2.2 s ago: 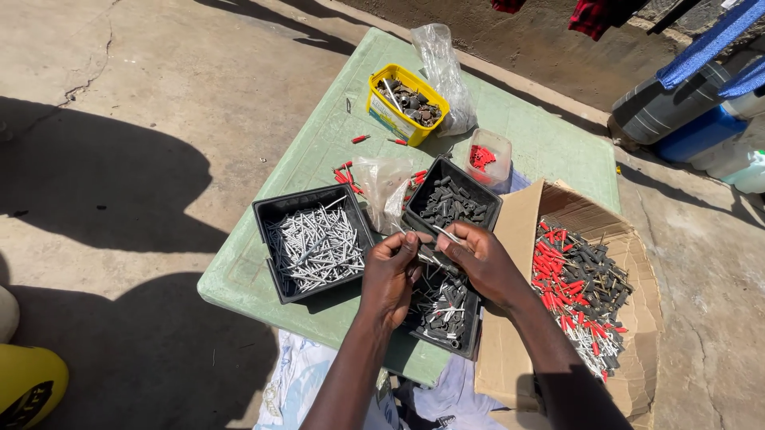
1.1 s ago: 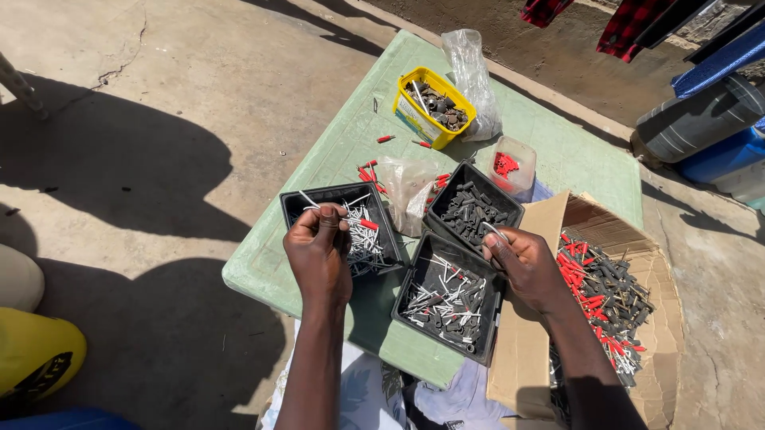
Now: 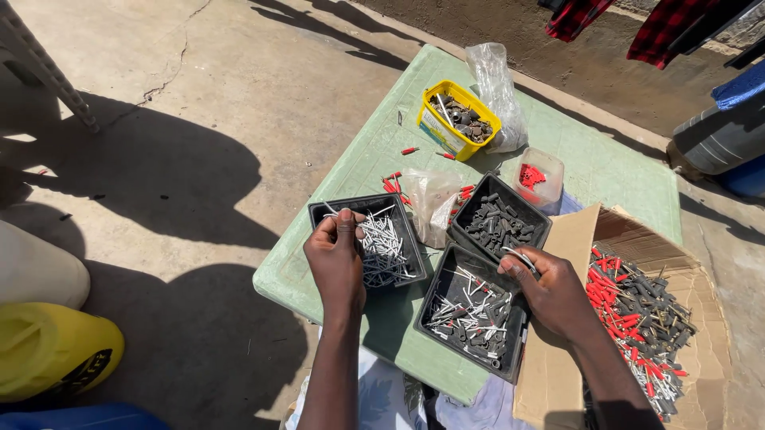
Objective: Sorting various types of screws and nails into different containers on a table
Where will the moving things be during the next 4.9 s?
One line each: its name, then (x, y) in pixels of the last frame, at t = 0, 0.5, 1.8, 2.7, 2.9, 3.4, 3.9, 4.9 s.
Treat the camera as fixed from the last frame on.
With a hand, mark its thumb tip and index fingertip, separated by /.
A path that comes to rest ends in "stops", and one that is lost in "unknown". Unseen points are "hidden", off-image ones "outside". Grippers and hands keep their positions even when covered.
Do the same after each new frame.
bunch of silver nails: (520, 258) (516, 252) (587, 236) (520, 253) (508, 267) (539, 238) (534, 254) hidden
left hand: (346, 208)/(365, 221) (374, 213)/(388, 210) (453, 246)/(461, 252) (482, 264)/(482, 257) (466, 249)/(477, 264) (455, 241)/(471, 246) (509, 273)/(522, 271) (480, 256)/(489, 259)
right hand: (505, 259)/(500, 271) (502, 251)/(488, 247) (572, 241)/(558, 233) (505, 252)/(495, 250) (489, 265)/(477, 253) (524, 234)/(520, 213) (516, 240)/(477, 249) (518, 248)/(499, 259)

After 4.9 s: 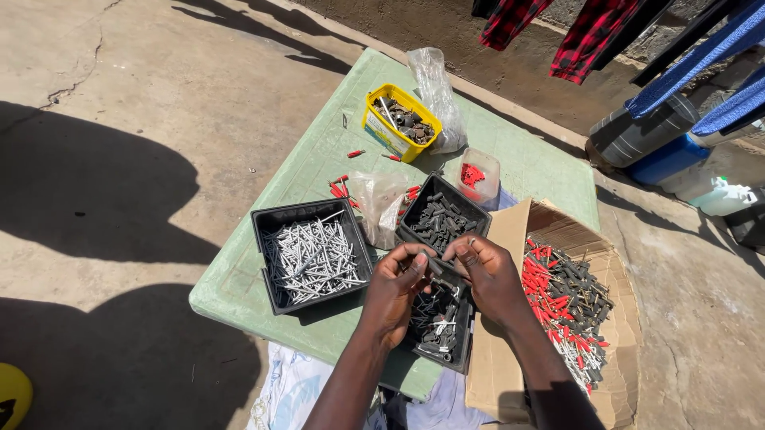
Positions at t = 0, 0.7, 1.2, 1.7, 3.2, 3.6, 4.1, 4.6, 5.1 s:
bunch of silver nails: hidden hidden hidden hidden hidden (456, 222) (454, 236) (340, 206) hidden
left hand: (425, 254)/(434, 256) (427, 254)/(427, 262) (433, 263)/(435, 268) (410, 253)/(409, 261) (434, 259)/(436, 270) (414, 252)/(432, 258) (425, 294)/(429, 281) (429, 299)/(439, 285) (449, 319)/(428, 290)
right hand: (459, 243)/(444, 255) (433, 261)/(433, 277) (442, 258)/(437, 284) (422, 258)/(423, 251) (455, 284)/(448, 267) (449, 228)/(455, 233) (445, 228)/(430, 225) (339, 211)/(347, 210) (485, 212)/(474, 213)

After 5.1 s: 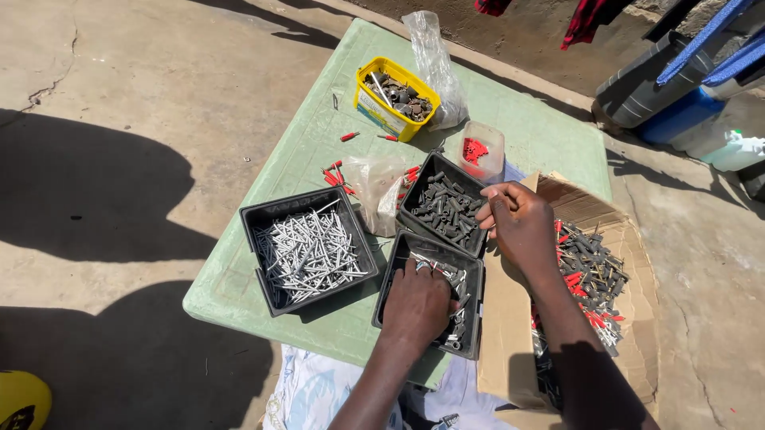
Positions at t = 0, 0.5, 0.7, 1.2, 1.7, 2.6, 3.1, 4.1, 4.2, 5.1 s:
bunch of silver nails: hidden hidden hidden hidden hidden hidden hidden (430, 237) (450, 236) (456, 240)
handful of nails and black plugs: hidden hidden hidden hidden (441, 257) (442, 259) (442, 260) (427, 286) (408, 278) (427, 285)
left hand: (458, 307)/(435, 278) (473, 306)/(457, 271) (462, 312)/(452, 274) (453, 303)/(447, 284) (438, 266)/(448, 246) (440, 321)/(450, 306) (449, 267)/(445, 258) (422, 231)/(427, 228) (391, 222)/(397, 219) (416, 229)/(426, 239)
right hand: (492, 195)/(479, 196) (475, 206)/(467, 212) (495, 197)/(488, 209) (490, 204)/(485, 215) (462, 224)/(450, 229) (456, 231)/(449, 231) (449, 236)/(442, 240) (446, 243)/(443, 254) (462, 239)/(460, 249) (437, 241)/(434, 227)

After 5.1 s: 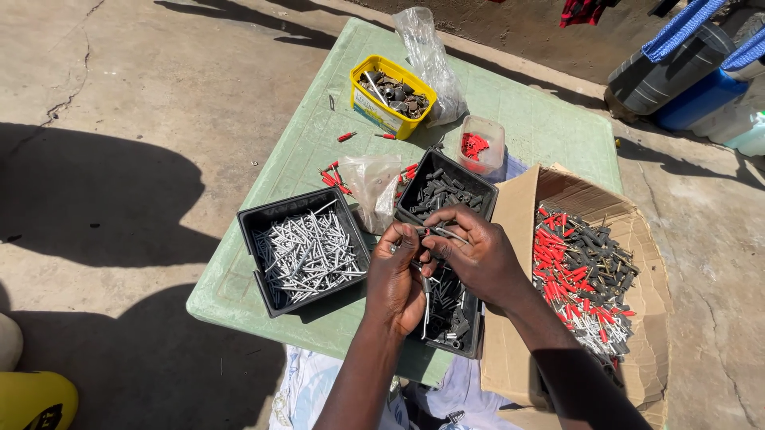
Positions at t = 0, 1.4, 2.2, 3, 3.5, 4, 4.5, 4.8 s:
bunch of silver nails: (449, 234) hidden (486, 219) (528, 208) (552, 202) (440, 265) (439, 282) (452, 245)
red wall plug: hidden (447, 223) (482, 208) (448, 230) hidden hidden hidden hidden
handful of nails and black plugs: (422, 281) (395, 249) (399, 248) (416, 246) (411, 272) (391, 260) (357, 250) (395, 248)
left hand: (409, 225)/(420, 235) (425, 227)/(432, 221) (433, 229)/(428, 229) (457, 235)/(446, 219) (416, 223)/(429, 223) (376, 219)/(393, 217) (343, 218)/(350, 215) (426, 231)/(434, 230)
right hand: (429, 236)/(427, 221) (445, 229)/(447, 216) (486, 206)/(473, 204) (453, 213)/(448, 238) (547, 205)/(545, 204) (424, 270)/(423, 281) (423, 285)/(434, 299) (429, 252)/(436, 262)

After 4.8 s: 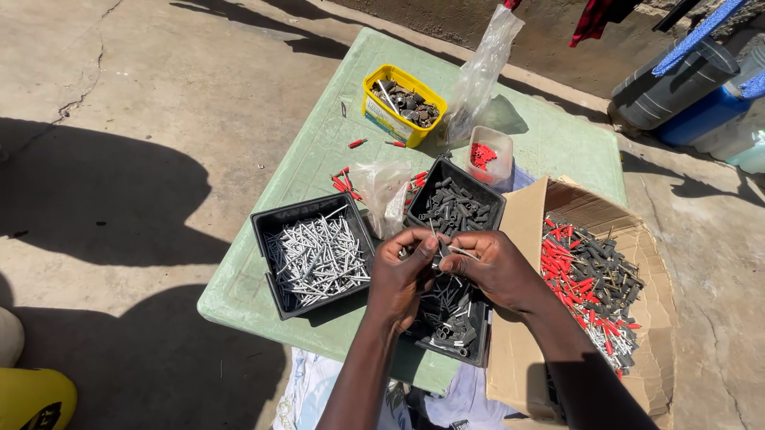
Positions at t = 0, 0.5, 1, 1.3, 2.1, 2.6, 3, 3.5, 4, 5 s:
bunch of silver nails: (461, 252) (454, 257) (460, 251) (460, 255) (455, 253) (456, 218) (333, 226) hidden hidden hidden
red wall plug with screw: hidden hidden (436, 245) (438, 251) (437, 254) (437, 256) (435, 253) (432, 248) (480, 230) hidden
handful of nails and black plugs: (406, 253) (406, 255) (404, 248) hidden hidden hidden hidden hidden (426, 270) (434, 284)
left hand: (437, 238)/(445, 237) (434, 236)/(437, 245) (391, 221)/(409, 230) (434, 229)/(440, 245) (442, 226)/(438, 232) (438, 238)/(442, 250) (433, 247)/(443, 249) (426, 235)/(448, 239) (427, 238)/(448, 239) (435, 260)/(439, 223)
right hand: (439, 258)/(445, 268) (431, 263)/(447, 274) (440, 257)/(447, 272) (440, 262)/(449, 274) (437, 256)/(444, 271) (459, 217)/(458, 246) (337, 232)/(346, 255) (452, 237)/(442, 220) (478, 238)/(471, 221) (437, 273)/(432, 260)

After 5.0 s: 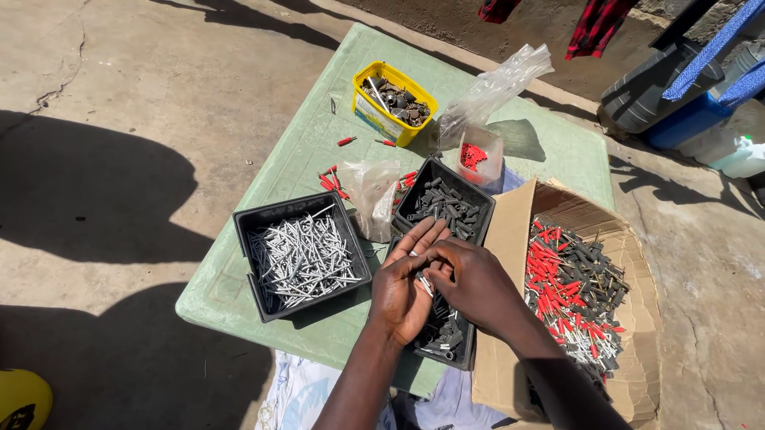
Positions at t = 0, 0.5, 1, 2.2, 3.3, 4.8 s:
handful of nails and black plugs: (424, 282) (417, 277) (408, 249) (408, 236) hidden hidden
left hand: (425, 258)/(430, 220) (417, 252)/(415, 219) (419, 239)/(424, 216) (438, 254)/(442, 249) (414, 238)/(421, 227) (447, 309)/(458, 286)
right hand: (427, 271)/(423, 258) (465, 213)/(463, 208) (428, 271)/(425, 271) (423, 246)/(414, 247) (461, 236)/(454, 223) (481, 222)/(471, 223)

